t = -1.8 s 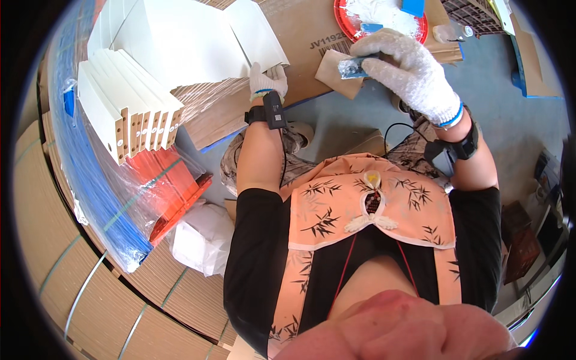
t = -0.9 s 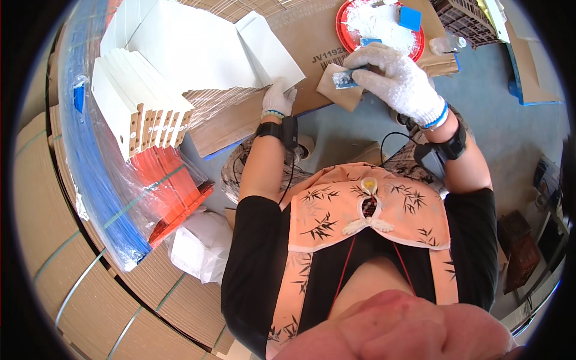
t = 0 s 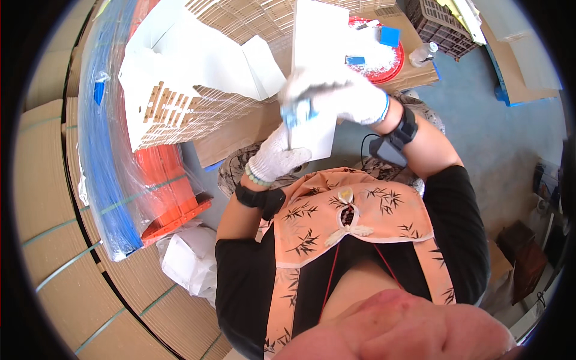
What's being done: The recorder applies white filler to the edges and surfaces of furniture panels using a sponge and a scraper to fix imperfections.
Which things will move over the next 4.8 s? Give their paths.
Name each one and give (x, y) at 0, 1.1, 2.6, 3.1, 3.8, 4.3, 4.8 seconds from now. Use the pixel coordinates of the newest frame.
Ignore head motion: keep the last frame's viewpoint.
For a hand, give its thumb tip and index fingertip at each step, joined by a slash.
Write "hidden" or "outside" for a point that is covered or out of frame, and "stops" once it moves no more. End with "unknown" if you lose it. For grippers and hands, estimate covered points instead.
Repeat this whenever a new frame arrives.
blue scraper: (298, 112) (387, 6) outside (393, 14) (382, 23) (376, 23) (372, 24)
white furniture panel with two holes: (317, 76) (355, 121) (370, 110) (367, 115) (362, 108) stops
left hand: (313, 154)/(310, 110) (316, 140)/(355, 150) (351, 136)/(378, 115) (337, 132)/(374, 134) (325, 108)/(374, 131) (327, 110)/(371, 132) (333, 115)/(371, 136)
right hand: (316, 102)/(292, 85) (416, 13)/outside outside (405, 5)/(383, 7) (396, 13)/(381, 12) (392, 17)/(375, 11) (391, 22)/(377, 11)

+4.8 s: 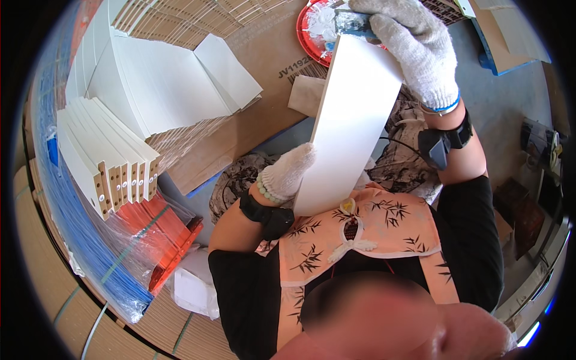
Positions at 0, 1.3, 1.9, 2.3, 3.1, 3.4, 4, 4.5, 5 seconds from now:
blue scraper: (355, 24) (351, 13) outside (347, 30) outside (370, 24) (318, 71) (352, 32) (378, 1)
white furniture panel with two holes: (348, 123) (346, 130) (348, 128) (347, 128) (344, 127) (272, 97) (245, 88) (275, 71) (311, 79)
left hand: (318, 142)/(358, 146) (318, 143)/(359, 136) (308, 141)/(359, 144) (313, 145)/(361, 152) (299, 131)/(359, 140) (252, 75)/(297, 66) (177, 75)/(238, 41) (223, 54)/(248, 46) (304, 93)/(292, 79)
right hand: (381, 22)/(359, 6) (364, 33)/(353, 9) (395, 4)/outside (366, 42)/(353, 23) (384, 12)/outside outside (341, 66)/(317, 57) (381, 30)/(353, 14) outside

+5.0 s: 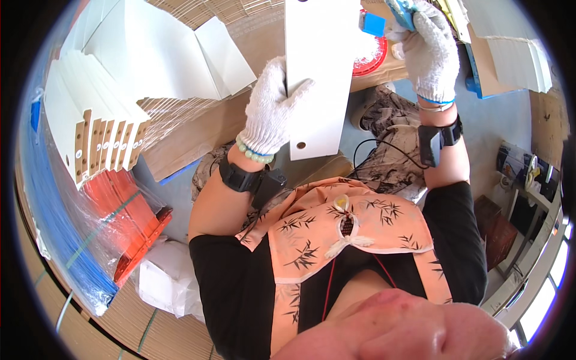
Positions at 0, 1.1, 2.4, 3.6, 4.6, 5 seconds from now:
blue scraper: (401, 12) (399, 26) (386, 27) (380, 34) (376, 35) (371, 32)
white furniture panel with two holes: (320, 70) (356, 119) (349, 122) (350, 124) (350, 128) (352, 130)
left hand: (310, 82)/(300, 67) (334, 138)/(334, 121) (328, 142)/(328, 126) (328, 148)/(328, 131) (330, 150)/(328, 129) (333, 156)/(337, 136)
right hand: (423, 12)/outside (422, 24)/(412, 15) (403, 37)/(402, 27) (401, 36)/(397, 21) (390, 47)/(394, 38) (389, 43)/(390, 32)

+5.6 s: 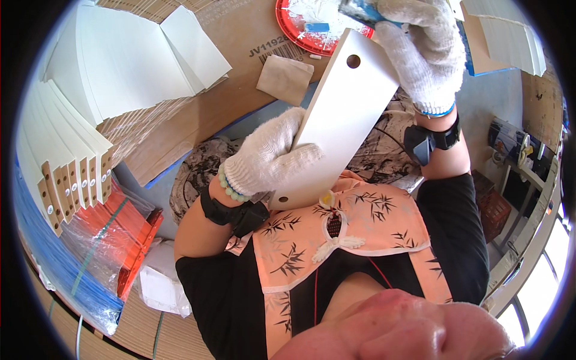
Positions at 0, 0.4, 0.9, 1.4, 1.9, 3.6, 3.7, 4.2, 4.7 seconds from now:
blue scraper: (364, 11) (354, 19) (365, 17) (380, 29) (379, 19) (391, 11) (383, 10) (386, 15) (393, 18)
white furniture panel with two holes: (337, 122) (340, 125) (341, 126) (338, 123) (343, 126) (311, 102) (309, 100) (312, 100) (314, 103)
left hand: (318, 153)/(322, 128) (321, 159)/(323, 127) (320, 158)/(319, 131) (315, 155)/(320, 126) (316, 158)/(325, 123) (286, 123)/(293, 94) (283, 120)/(290, 90) (283, 123)/(290, 95) (285, 127)/(290, 97)
right hand: (382, 25)/(387, 16) (373, 42)/(379, 32) (392, 33)/(393, 22) (402, 22)/(396, 18) (401, 19)/(404, 15) (407, 12)/outside (407, 16)/(402, 3) (408, 13)/(401, 2) (417, 21)/(413, 7)

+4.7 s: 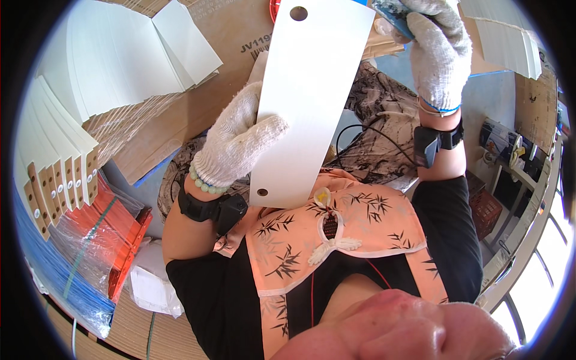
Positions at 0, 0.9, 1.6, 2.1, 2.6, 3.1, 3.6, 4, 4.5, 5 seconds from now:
blue scraper: (393, 15) (394, 19) (376, 13) (386, 12) (370, 34) (360, 60) (363, 52) (361, 55) (353, 50) (356, 48)
white furniture panel with two holes: (308, 99) (310, 104) (306, 100) (310, 94) (286, 43) (269, 30) (271, 33) (274, 33) (271, 37) (268, 37)
left hand: (277, 124)/(283, 93) (281, 126)/(288, 98) (278, 125)/(283, 95) (294, 136)/(305, 121) (245, 39)/(271, 29) (237, 23)/(246, 13) (196, 47)/(217, 24) (196, 50)/(213, 27) (190, 55)/(212, 24) (189, 47)/(207, 23)
right hand: (417, 19)/(414, 5) (421, 30)/(413, 22) (402, 20)/(389, 8) (398, 17)/(397, 6) (384, 41)/(384, 26) (388, 57)/(382, 49) (395, 47)/(384, 41) (393, 50)/(385, 42) (370, 59)/(372, 48) (356, 75)/(367, 62)

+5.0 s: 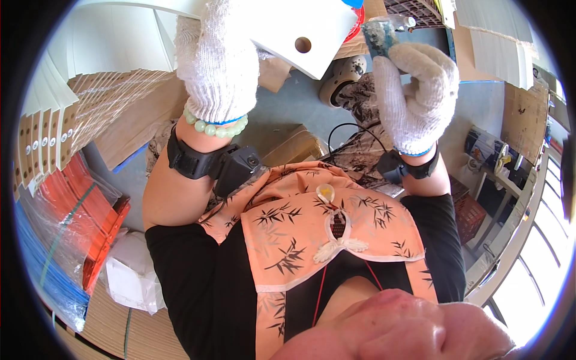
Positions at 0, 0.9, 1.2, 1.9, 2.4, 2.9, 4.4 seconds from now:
blue scraper: (379, 38) (382, 35) (375, 38) (356, 48) (368, 38) stops
left hand: (199, 7)/outside (229, 13)/outside outside (190, 19)/outside (178, 31)/(198, 2) (190, 14)/outside (171, 40)/(199, 6)
right hand: (374, 65)/(391, 53) (398, 56)/(402, 43) (376, 62)/(395, 46) (351, 61)/(352, 42) (363, 64)/(376, 43) (365, 68)/(378, 50) (376, 49)/(374, 24)

